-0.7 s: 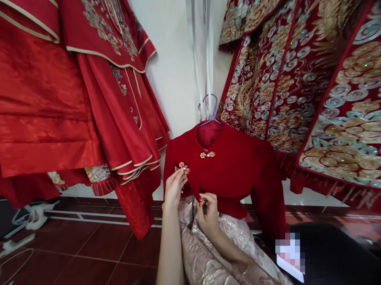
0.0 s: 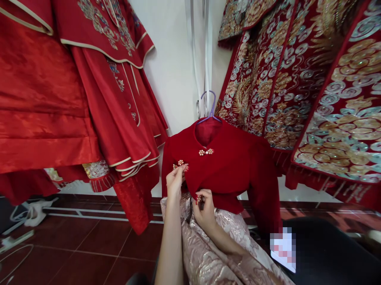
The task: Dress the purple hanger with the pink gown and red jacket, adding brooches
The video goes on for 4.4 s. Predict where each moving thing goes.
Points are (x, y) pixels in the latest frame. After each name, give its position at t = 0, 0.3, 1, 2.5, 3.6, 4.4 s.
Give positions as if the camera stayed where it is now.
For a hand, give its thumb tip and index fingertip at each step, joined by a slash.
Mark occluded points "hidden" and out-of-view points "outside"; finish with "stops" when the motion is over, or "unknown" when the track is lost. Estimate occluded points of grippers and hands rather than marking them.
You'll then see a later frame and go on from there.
red velvet jacket: (220, 165) (221, 165) (224, 163) (233, 172) hidden hidden
pink brocade gown: (214, 247) (214, 247) (214, 247) (213, 207) (210, 216) (216, 215)
left hand: (186, 164)/(188, 165) (208, 154)/(208, 149) (208, 153)/(210, 156) (179, 135)/(180, 131) (188, 142)/(191, 146) (188, 141)/(191, 144)
right hand: (197, 200)/(197, 195) (199, 200)/(203, 203) (210, 173)/(212, 173) (262, 153)/(260, 144) (261, 183)/(257, 181) (276, 147)/(276, 148)

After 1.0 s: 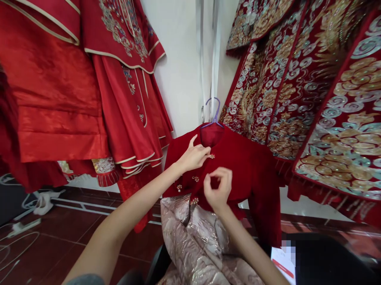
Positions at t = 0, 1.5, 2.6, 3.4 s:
red velvet jacket: (225, 168) (233, 177) hidden hidden
pink brocade gown: (199, 240) (209, 209) (206, 217) (212, 217)
left hand: (209, 157)/(211, 159) (183, 137)/(184, 134) (190, 145)/(193, 149) (191, 144)/(193, 147)
right hand: (210, 176)/(211, 176) (263, 160)/(262, 152) (260, 190)/(257, 188) (277, 155)/(278, 156)

